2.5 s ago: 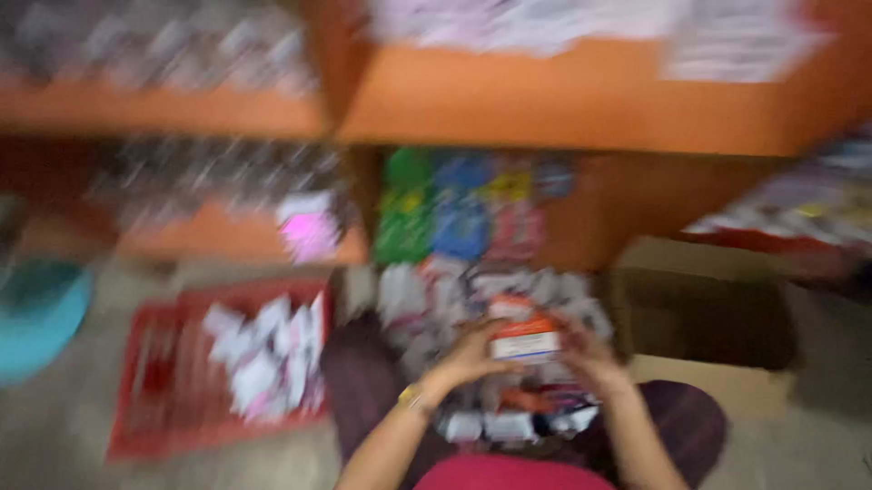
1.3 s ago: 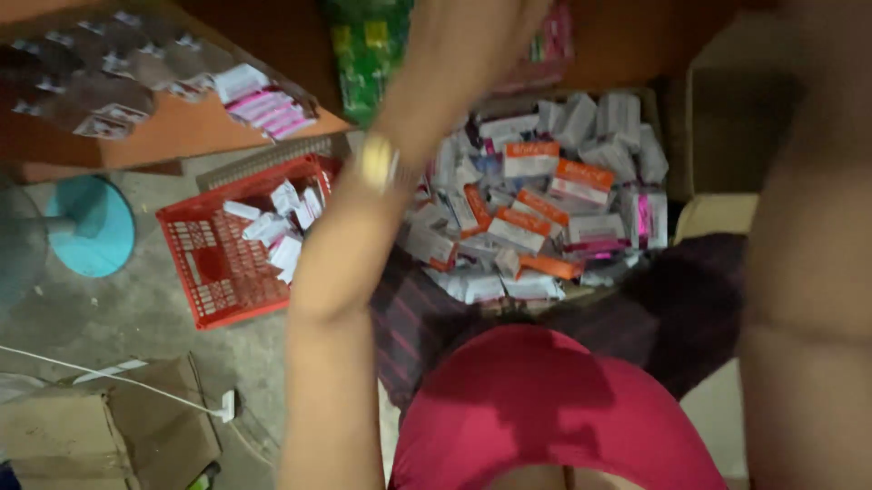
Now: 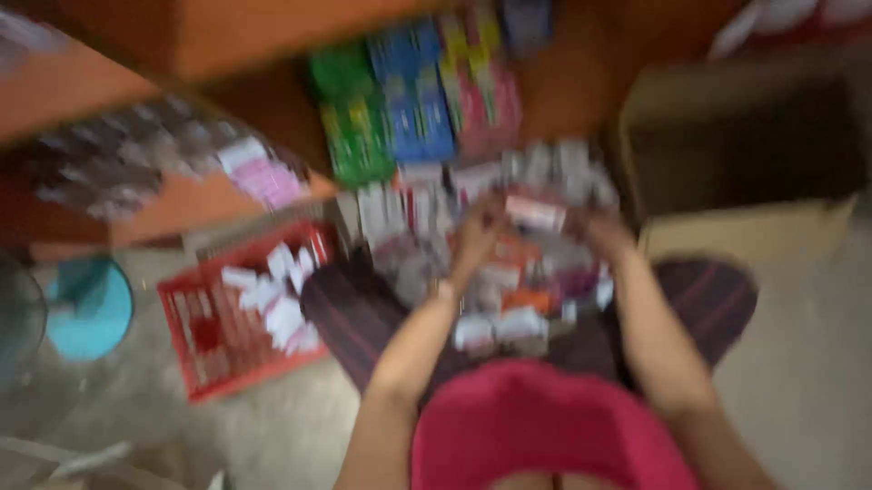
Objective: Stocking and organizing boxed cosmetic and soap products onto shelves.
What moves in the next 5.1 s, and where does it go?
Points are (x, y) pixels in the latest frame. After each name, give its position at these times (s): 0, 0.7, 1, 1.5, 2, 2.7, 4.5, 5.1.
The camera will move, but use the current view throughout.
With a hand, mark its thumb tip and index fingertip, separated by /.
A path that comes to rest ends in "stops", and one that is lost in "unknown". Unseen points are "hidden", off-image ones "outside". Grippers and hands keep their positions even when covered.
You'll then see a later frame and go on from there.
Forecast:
orange and white Gluta-C soap box: hidden outside outside (528, 54) outside outside stops
orange and white Gluta-C soap box: (535, 212) (527, 174) (544, 158) (545, 153) (549, 152) (528, 148) outside outside
left hand: (507, 214)/(500, 203) (483, 112)/(460, 83) outside (457, 55)/(466, 51) (453, 14)/outside (487, 171)/(486, 141) outside (450, 210)/(447, 198)
right hand: (569, 217)/(566, 225) (567, 181)/(563, 178) (582, 169)/(569, 166) (577, 165)/(563, 165) (586, 162)/(562, 155) (553, 175)/(560, 145) outside (549, 198)/(543, 193)

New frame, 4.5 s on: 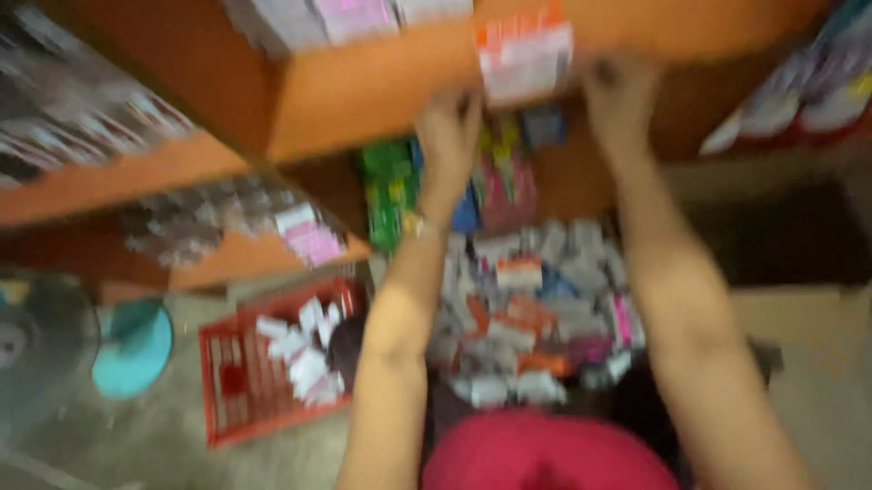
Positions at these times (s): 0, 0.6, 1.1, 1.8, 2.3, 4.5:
orange and white Gluta-C soap box: (519, 271) (519, 271) (522, 275) (538, 252) (519, 44) hidden
left hand: (477, 92)/(472, 89) (490, 267)/(487, 255) (505, 297)/(504, 271) (498, 272)/(497, 252) (465, 99)/(460, 78) (470, 120)/(454, 111)
right hand: (589, 68)/(592, 67) (584, 257)/(577, 252) (547, 282)/(544, 277) (589, 261)/(585, 248) (578, 72)/(586, 40) (634, 101)/(639, 106)

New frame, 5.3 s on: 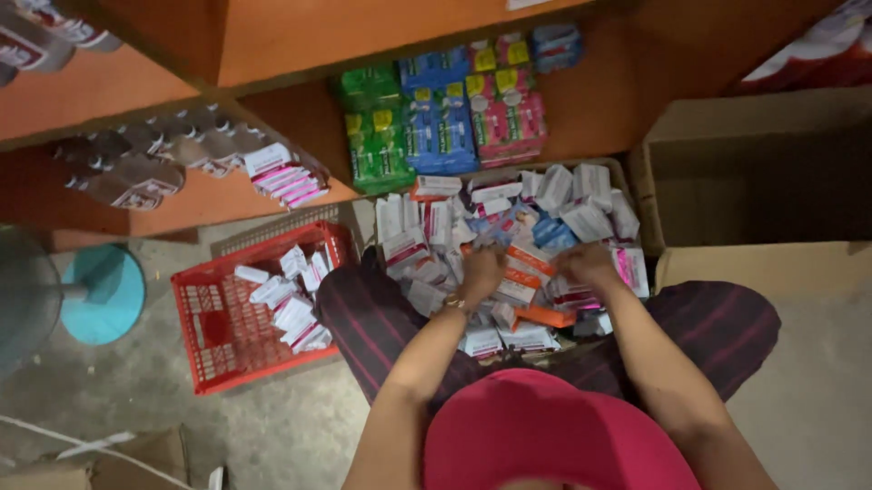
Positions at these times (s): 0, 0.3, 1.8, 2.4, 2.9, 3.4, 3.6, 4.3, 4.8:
orange and white Gluta-C soap box: (527, 263) (553, 221) outside outside outside hidden hidden hidden hidden
orange and white Gluta-C soap box: (515, 286) (515, 286) (515, 286) (515, 286) (515, 286) (515, 286) (515, 286) (496, 288) (528, 244)
left hand: (504, 257)/(502, 254) (513, 220)/(513, 217) outside outside outside unknown
right hand: (560, 263)/(556, 263) (595, 210)/(594, 212) outside outside outside (604, 105)/(608, 112) (567, 240)/(566, 240) (514, 286)/(514, 281) (531, 248)/(533, 242)

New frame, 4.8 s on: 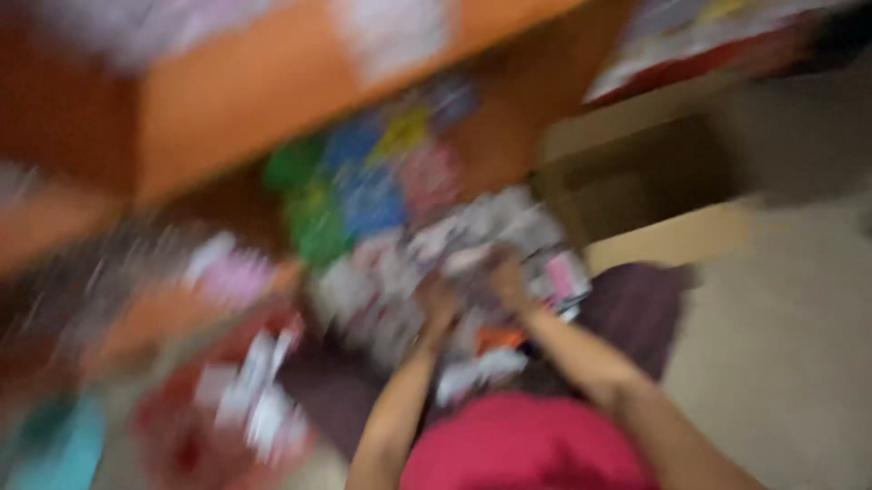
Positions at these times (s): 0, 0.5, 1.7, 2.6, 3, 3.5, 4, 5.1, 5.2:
orange and white Gluta-C soap box: (375, 52) (375, 52) (375, 52) (375, 52) (375, 52) (382, 44) outside outside outside
orange and white Gluta-C soap box: (369, 34) (369, 34) (369, 34) (369, 34) (369, 34) (378, 26) outside outside outside
orange and white Gluta-C soap box: (362, 14) (362, 14) (362, 14) (362, 14) (362, 14) (371, 5) outside outside outside
orange and white Gluta-C soap box: (467, 261) (494, 234) (255, 14) outside outside outside outside outside outside
left hand: (454, 296)/(443, 279) (451, 252)/(450, 236) (338, 72)/(313, 37) outside outside (348, 66)/(335, 61) (363, 5)/(350, 7) outside outside
right hand: (484, 266)/(484, 260) (464, 249)/(468, 238) (446, 26)/outside outside outside (427, 32)/(429, 6) outside outside outside

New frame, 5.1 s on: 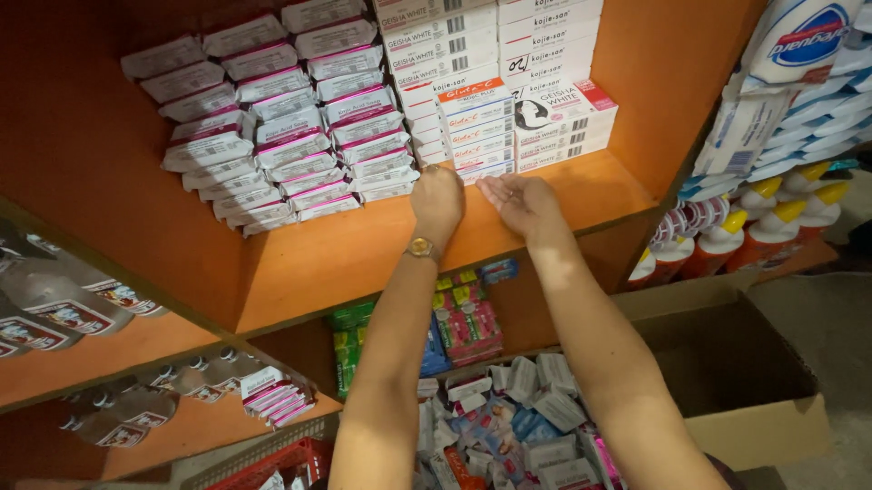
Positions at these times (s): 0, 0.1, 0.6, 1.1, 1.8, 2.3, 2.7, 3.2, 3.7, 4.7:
orange and white Gluta-C soap box: (454, 468) (454, 468) (454, 468) (454, 468) (454, 468) (454, 468) outside outside (486, 460) hidden
left hand: (456, 178)/(450, 182) (455, 177)/(449, 181) (449, 169)/(446, 174) (454, 173)/(449, 176) (458, 232)/(454, 229) outside outside outside/(449, 479) outside/(445, 441) unknown
right hand: (506, 179)/(499, 174) (506, 177)/(500, 174) (505, 173)/(499, 174) (501, 176)/(503, 160) (548, 219)/(535, 217) (551, 461)/(543, 459) outside (521, 483)/(512, 487) (521, 487)/(508, 429) (590, 371)/(588, 350)

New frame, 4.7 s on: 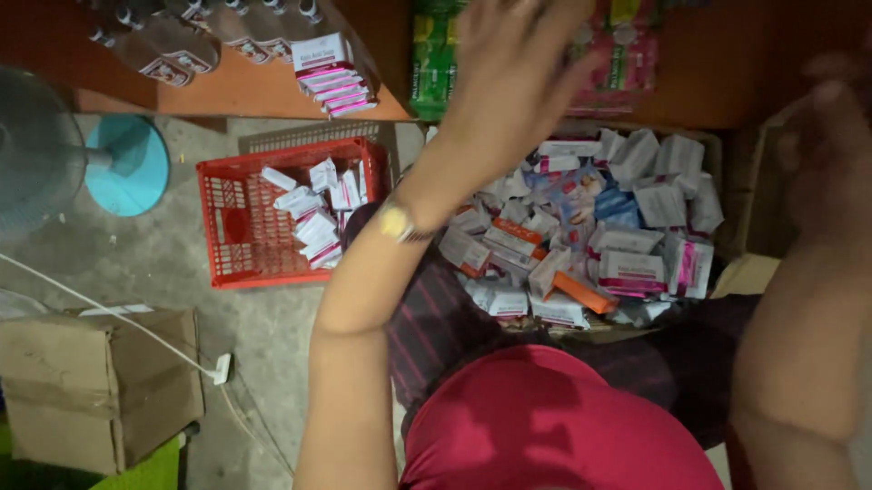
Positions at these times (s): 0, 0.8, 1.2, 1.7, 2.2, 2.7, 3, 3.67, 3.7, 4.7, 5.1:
orange and white Gluta-C soap box: (512, 241) (516, 223) (520, 213) (556, 180) (559, 180) (567, 181) (570, 183) (625, 117) (654, 92) outside outside
right hand: (819, 95)/(843, 63) (547, 230)/(539, 222) (558, 218)/(550, 218) (586, 201)/(582, 186) (588, 200)/(584, 183) (599, 190)/(588, 180) (605, 186)/(591, 175) (652, 147)/(664, 127) (673, 131)/(688, 108) outside outside

